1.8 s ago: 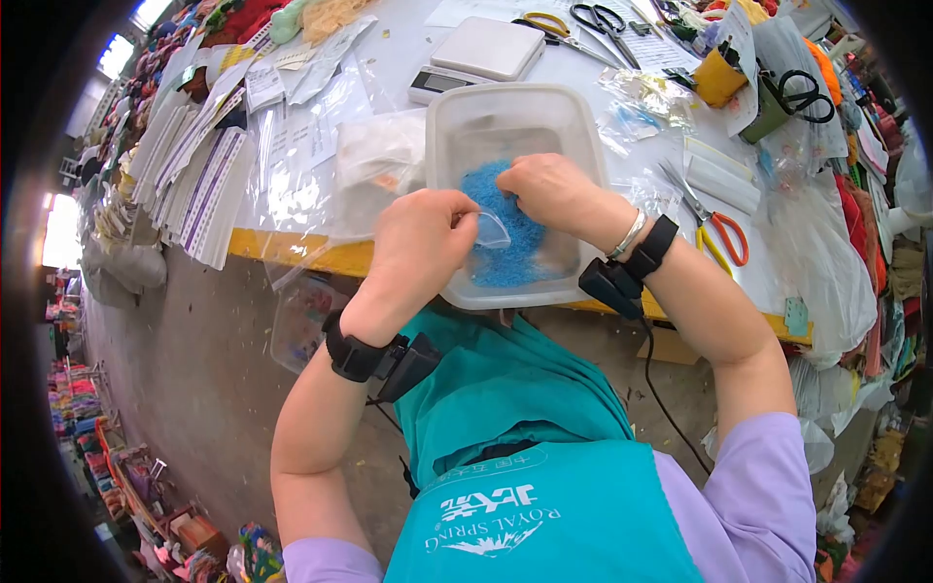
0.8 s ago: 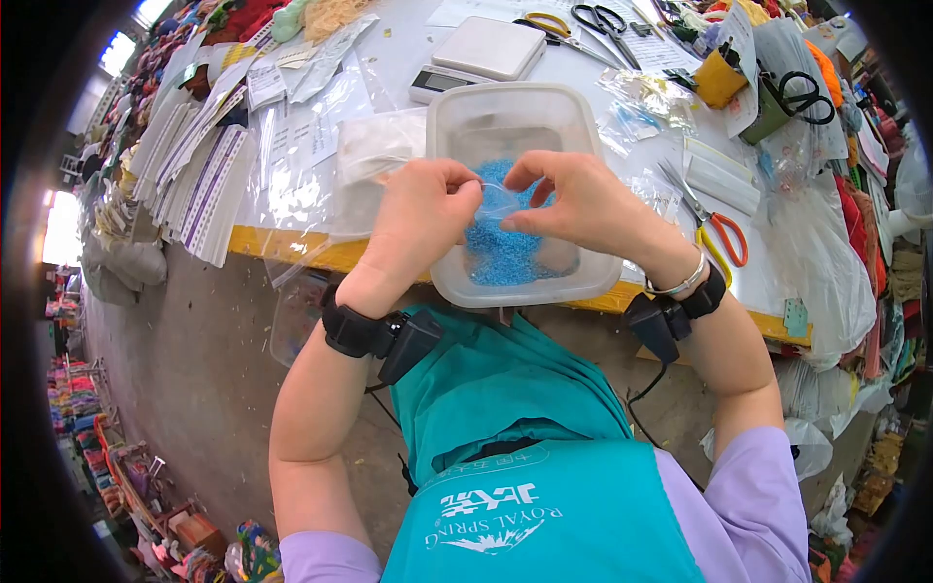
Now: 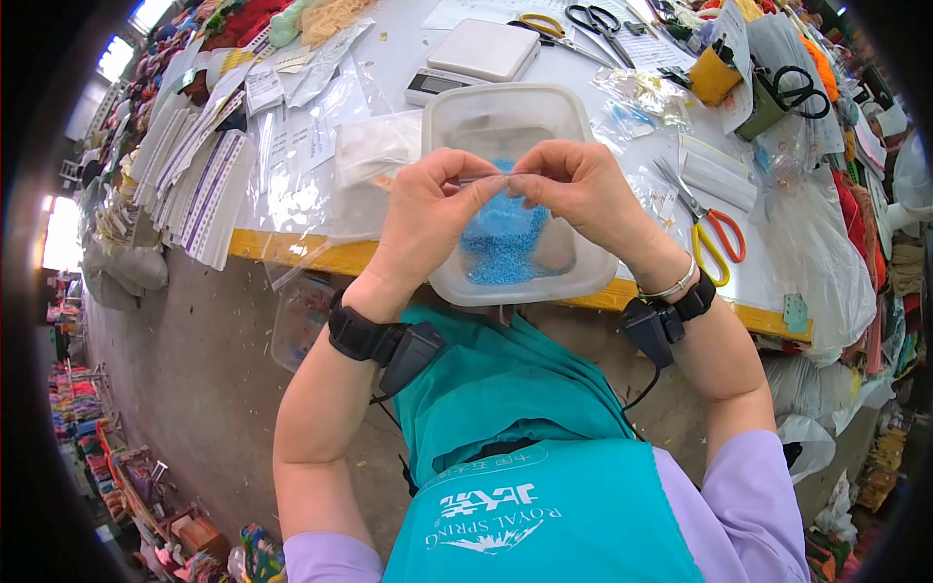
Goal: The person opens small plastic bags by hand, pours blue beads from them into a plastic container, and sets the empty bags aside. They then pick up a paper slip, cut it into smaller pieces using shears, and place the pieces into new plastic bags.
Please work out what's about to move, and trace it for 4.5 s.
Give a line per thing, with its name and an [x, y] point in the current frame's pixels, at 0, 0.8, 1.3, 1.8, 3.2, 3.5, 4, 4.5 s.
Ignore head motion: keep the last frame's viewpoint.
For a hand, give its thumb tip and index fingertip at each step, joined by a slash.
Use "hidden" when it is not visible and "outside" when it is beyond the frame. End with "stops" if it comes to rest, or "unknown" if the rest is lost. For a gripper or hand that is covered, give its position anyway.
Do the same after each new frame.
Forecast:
small clear zip bag with label: [496, 210] [509, 230] [634, 116] [627, 121] [569, 9] [547, 55] [536, 139] [530, 193]
left hand: [499, 183]/[496, 174] [491, 196]/[506, 191] [486, 188]/[497, 174] [500, 200]/[510, 195] [515, 252]/[517, 246] [496, 109]/[492, 112] [514, 158]/[525, 166] [521, 192]/[515, 207]
right hand: [515, 183]/[515, 185] [543, 199]/[533, 204] [658, 122]/[658, 111] [666, 199]/[678, 207] [578, 17]/[575, 24] [566, 82]/[561, 88] [537, 187]/[540, 173] [521, 214]/[524, 204]

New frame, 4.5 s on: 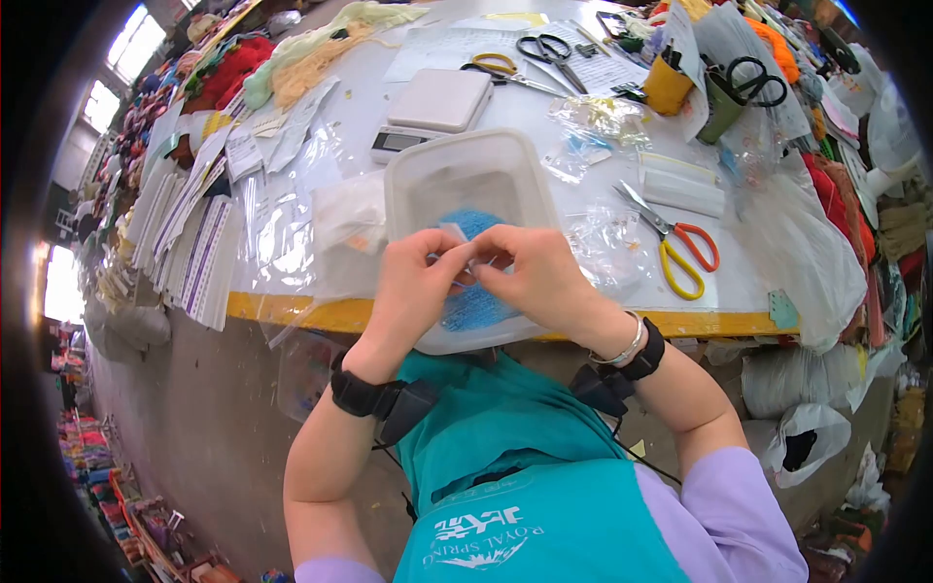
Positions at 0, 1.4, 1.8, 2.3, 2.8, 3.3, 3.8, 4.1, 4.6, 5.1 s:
small clear zip bag with label: [464, 255] [468, 237] [458, 241] [472, 235] [481, 232] [462, 249] [464, 256] [465, 260] [474, 275] [537, 152]
left hand: [472, 246]/[470, 259] [432, 232]/[442, 217] [416, 232]/[421, 219] [432, 250]/[433, 238] [442, 251]/[443, 242] [439, 229]/[434, 229] [456, 237]/[449, 219] [470, 241]/[467, 232] [460, 251]/[474, 249] [452, 235]/[462, 209]
right hand: [474, 267]/[477, 255] [499, 182]/[472, 214] [483, 198]/[471, 225] [496, 203]/[493, 216] [497, 197]/[505, 199] [490, 240]/[479, 223] [486, 237]/[487, 232] [484, 237]/[485, 235] [499, 243]/[497, 248] [578, 128]/[564, 130]

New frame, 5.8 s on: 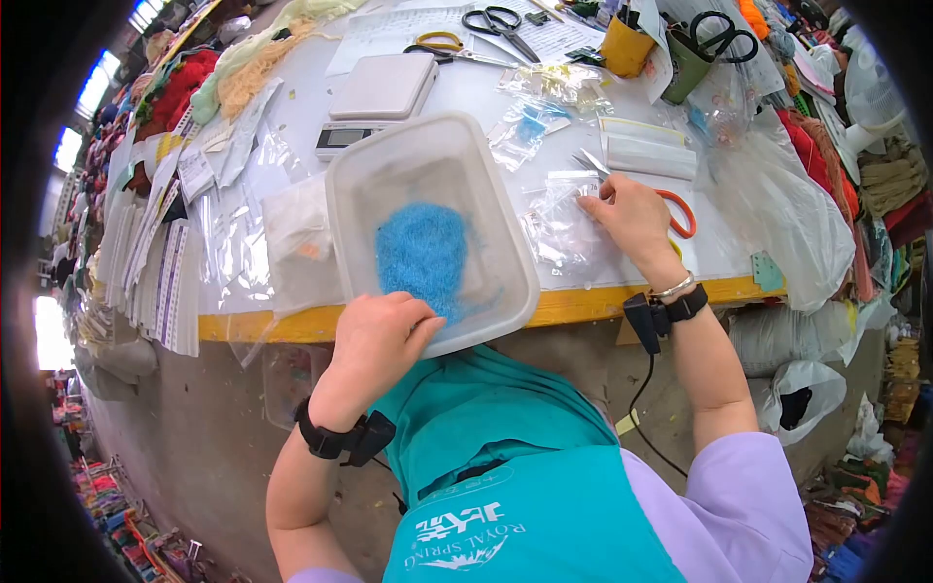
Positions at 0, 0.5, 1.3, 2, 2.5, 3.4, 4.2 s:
small clear zip bag with label: [573, 197] [565, 192] [402, 263] [414, 268] [390, 283] [399, 271] [385, 260]
left hand: [432, 322]/[427, 321] [427, 254]/[436, 223] [407, 267]/[412, 274] [408, 276]/[400, 284] [366, 270]/[368, 258] [382, 258]/[384, 257] [353, 224]/[365, 245]
right hand: [588, 200]/[608, 205] [581, 193]/[582, 186] [415, 286]/[417, 264] [435, 259]/[437, 261] [422, 256]/[412, 246] [398, 254]/[389, 246] [403, 230]/[412, 235]

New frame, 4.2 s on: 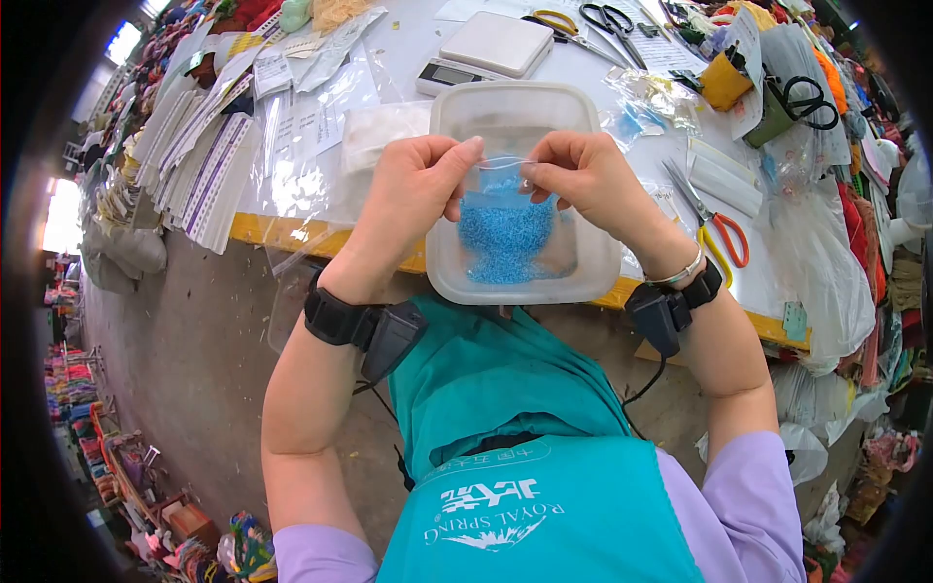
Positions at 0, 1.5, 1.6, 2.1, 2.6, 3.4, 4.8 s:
small clear zip bag with label: [497, 192] [490, 197] [494, 197] [500, 174] [495, 182] [482, 201] [508, 210]
left hand: [482, 146]/[481, 172] [470, 169]/[474, 180] [475, 177]/[478, 181] [485, 206]/[480, 177] [467, 184]/[466, 169] [458, 191]/[456, 190] [504, 189]/[500, 186]
right hand: [525, 170]/[527, 178] [510, 211]/[519, 208] [514, 206]/[520, 205] [521, 203]/[525, 203] [513, 204]/[521, 208] [520, 203]/[515, 198] [524, 189]/[522, 185]

